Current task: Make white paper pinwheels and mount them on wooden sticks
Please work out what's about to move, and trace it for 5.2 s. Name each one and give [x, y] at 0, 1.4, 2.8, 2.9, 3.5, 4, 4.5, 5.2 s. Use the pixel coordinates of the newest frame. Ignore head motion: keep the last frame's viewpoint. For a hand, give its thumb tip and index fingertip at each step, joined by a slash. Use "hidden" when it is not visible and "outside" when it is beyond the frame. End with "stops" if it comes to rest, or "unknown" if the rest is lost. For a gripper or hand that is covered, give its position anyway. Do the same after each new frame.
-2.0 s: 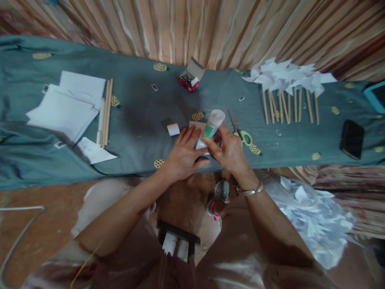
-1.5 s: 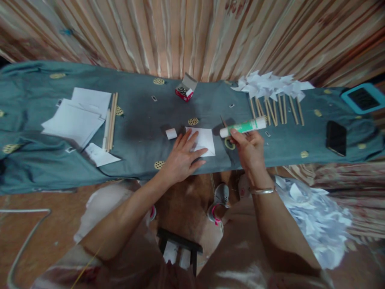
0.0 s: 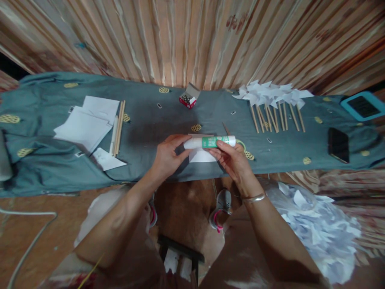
white and green glue stick: [212, 142] [171, 133] stops
white glue stick cap: [189, 143] [157, 139] stops
left hand: [192, 150]/[192, 139] [197, 164]/[198, 154] [204, 171]/[206, 166] [205, 171]/[207, 167] [205, 170]/[206, 170] [205, 169]/[206, 171] [204, 170]/[206, 170] [193, 160]/[194, 161]
right hand: [216, 141]/[216, 140] [217, 158]/[211, 150] [209, 163]/[207, 164] [209, 163]/[207, 165] [207, 163]/[209, 163] [208, 163]/[206, 161] [210, 165]/[201, 162] [220, 163]/[211, 151]

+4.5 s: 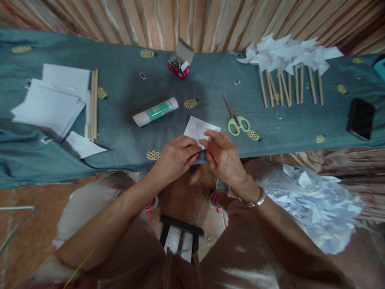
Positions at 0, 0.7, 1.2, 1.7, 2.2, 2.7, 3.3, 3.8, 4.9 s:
left hand: [199, 154]/[201, 154] [185, 143]/[188, 144] [197, 157]/[195, 150] [193, 156]/[194, 154] [197, 160]/[198, 153] [199, 161]/[200, 158] [199, 159]/[200, 159] [199, 159]/[201, 158] [192, 152]/[196, 151]
right hand: [206, 148]/[196, 144] [218, 145]/[207, 131] [210, 152]/[202, 140] [210, 151]/[207, 148] [205, 148]/[204, 150] [205, 149]/[204, 151] [206, 149]/[204, 150] [205, 149]/[198, 145] [219, 146]/[208, 136]

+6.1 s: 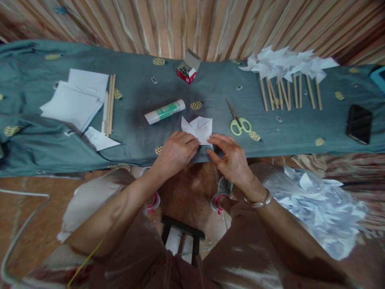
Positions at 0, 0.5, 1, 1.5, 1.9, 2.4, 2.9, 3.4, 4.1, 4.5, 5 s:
left hand: [199, 146]/[197, 145] [198, 150]/[199, 149] [198, 151]/[200, 147] [199, 152]/[201, 151] [198, 150]/[200, 152] [199, 151]/[201, 151] [199, 150]/[200, 152] [198, 151]/[197, 151] [189, 140]/[192, 140] [200, 150]/[199, 145] [198, 146]/[197, 146]
right hand: [209, 150]/[206, 142] [214, 151]/[205, 146] [206, 144]/[205, 145] [203, 143]/[203, 145] [204, 143]/[203, 144] [204, 143]/[203, 142] [203, 143]/[197, 140] [201, 147]/[193, 141] [221, 139]/[214, 128] [218, 143]/[210, 137] [219, 146]/[208, 141]

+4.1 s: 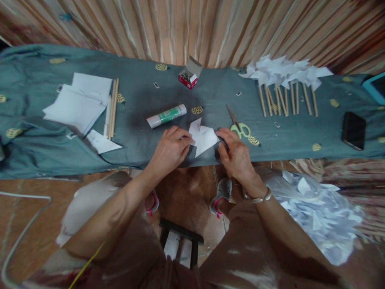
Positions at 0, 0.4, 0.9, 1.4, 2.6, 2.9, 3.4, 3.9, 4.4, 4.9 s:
left hand: [191, 144]/[193, 144] [200, 154]/[199, 149] [199, 151]/[198, 150] [199, 155]/[199, 155] [202, 155]/[203, 156] [202, 156]/[202, 155] [202, 156]/[202, 155] [202, 156]/[202, 155] [198, 155]/[198, 153] [187, 150]/[189, 148]
right hand: [221, 144]/[215, 133] [219, 147]/[211, 142] [219, 150]/[209, 145] [212, 149]/[210, 148] [205, 145]/[205, 148] [204, 146]/[205, 145] [204, 146]/[203, 145] [205, 148]/[200, 145] [202, 154]/[198, 145] [198, 156]/[198, 145]

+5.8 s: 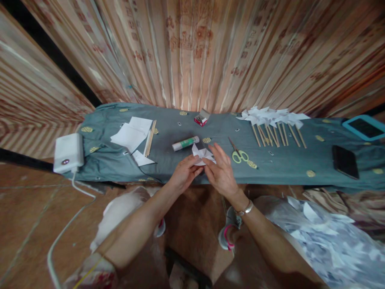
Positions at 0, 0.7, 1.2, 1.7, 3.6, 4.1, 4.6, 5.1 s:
white paper pinwheel square: [202, 157] [200, 154] [203, 155] [201, 153] [151, 128] [180, 139] [201, 144] [201, 141]
left hand: [200, 156]/[200, 156] [201, 157]/[198, 150] [206, 159]/[201, 149] [206, 157]/[200, 148] [154, 128]/[151, 123] [183, 140]/[177, 135] [207, 143]/[202, 138] [203, 139]/[200, 135]
right hand: [205, 166]/[201, 161] [211, 158]/[206, 150] [206, 158]/[208, 147] [203, 157]/[208, 144] [180, 131]/[177, 127] [191, 148]/[190, 142] [200, 139]/[199, 136] [199, 118]/[198, 121]

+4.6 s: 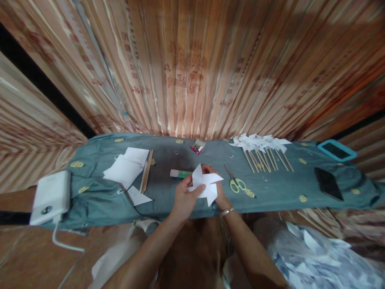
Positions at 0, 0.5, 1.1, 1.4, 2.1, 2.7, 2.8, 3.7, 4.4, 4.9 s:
white paper pinwheel square: [205, 184] [204, 182] [202, 182] [200, 182] [193, 177] [190, 172] [191, 172] [205, 176] [209, 178] [208, 177]
left hand: [210, 185]/[205, 176] [207, 182]/[202, 173] [203, 181]/[200, 173] [203, 182]/[199, 173] [196, 177]/[192, 170] [193, 174]/[186, 168] [194, 174]/[187, 168] [207, 177]/[202, 169] [213, 179]/[207, 170] [211, 179]/[206, 170]
right hand: [199, 170]/[198, 166] [197, 147]/[196, 150] [196, 147]/[197, 149] [198, 146]/[197, 147] [209, 162]/[209, 162] [211, 186]/[207, 188] [212, 187]/[208, 188] [213, 184]/[212, 185] stops

